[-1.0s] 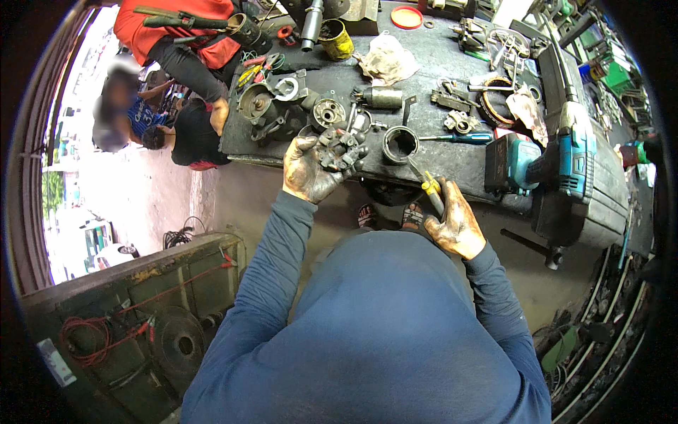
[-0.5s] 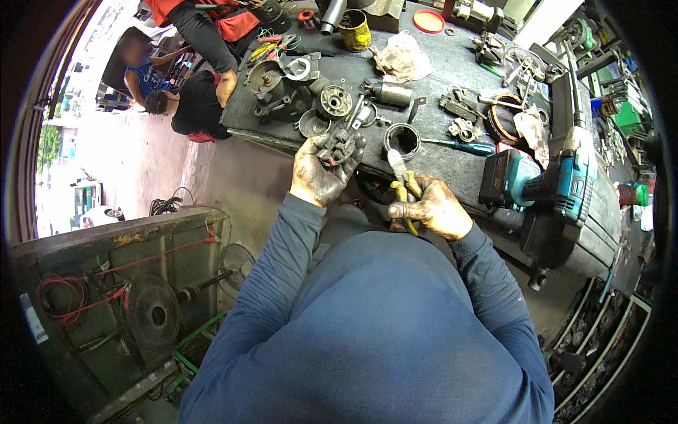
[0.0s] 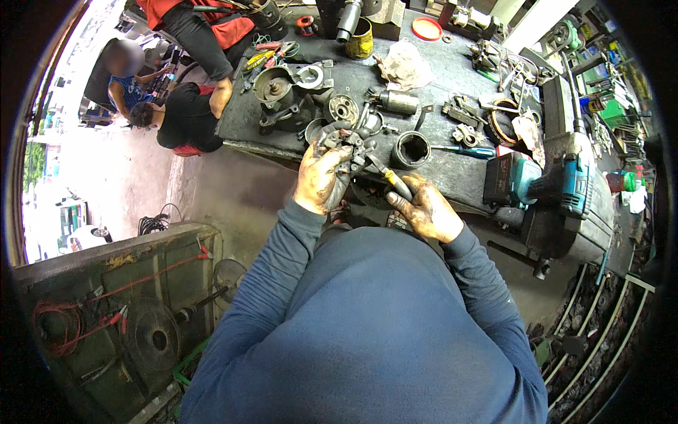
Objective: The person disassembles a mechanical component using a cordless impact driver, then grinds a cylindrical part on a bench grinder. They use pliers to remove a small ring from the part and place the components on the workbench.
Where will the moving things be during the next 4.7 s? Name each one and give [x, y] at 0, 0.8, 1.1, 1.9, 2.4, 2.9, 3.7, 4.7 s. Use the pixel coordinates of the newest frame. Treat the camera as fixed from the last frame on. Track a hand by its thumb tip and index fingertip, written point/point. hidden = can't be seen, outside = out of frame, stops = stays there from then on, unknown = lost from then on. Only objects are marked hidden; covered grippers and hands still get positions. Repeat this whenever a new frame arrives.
metal brush holder assembly: [347, 151] [339, 152] [352, 155] [368, 156] [383, 145] [381, 145] [384, 141] [375, 134]
yellow-handled pliers: [391, 177] [382, 172] [387, 169] [400, 165] [416, 157] [416, 156] [416, 154] [415, 162]
left hand: [344, 148]/[346, 128] [344, 160]/[347, 138] [350, 124]/[357, 125] [361, 128]/[372, 132] [380, 117]/[388, 122] [382, 112]/[390, 119] [382, 108]/[389, 118] [366, 116]/[376, 115]
right hand: [391, 197]/[395, 184] [392, 193]/[391, 172] [391, 191]/[389, 166] [397, 186]/[399, 168] [406, 176]/[412, 170] [411, 178]/[415, 164] [410, 173]/[417, 164] [417, 167]/[403, 161]

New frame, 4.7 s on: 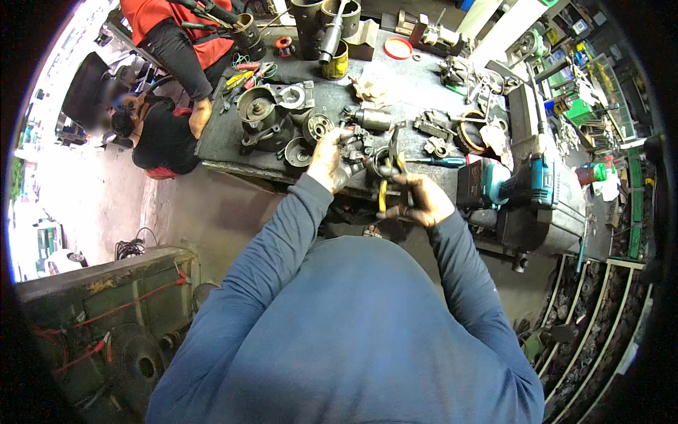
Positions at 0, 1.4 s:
left hand: [345, 130]/[355, 128] [362, 135]/[365, 123]
right hand: [395, 175]/[382, 171] [399, 188]/[404, 179]

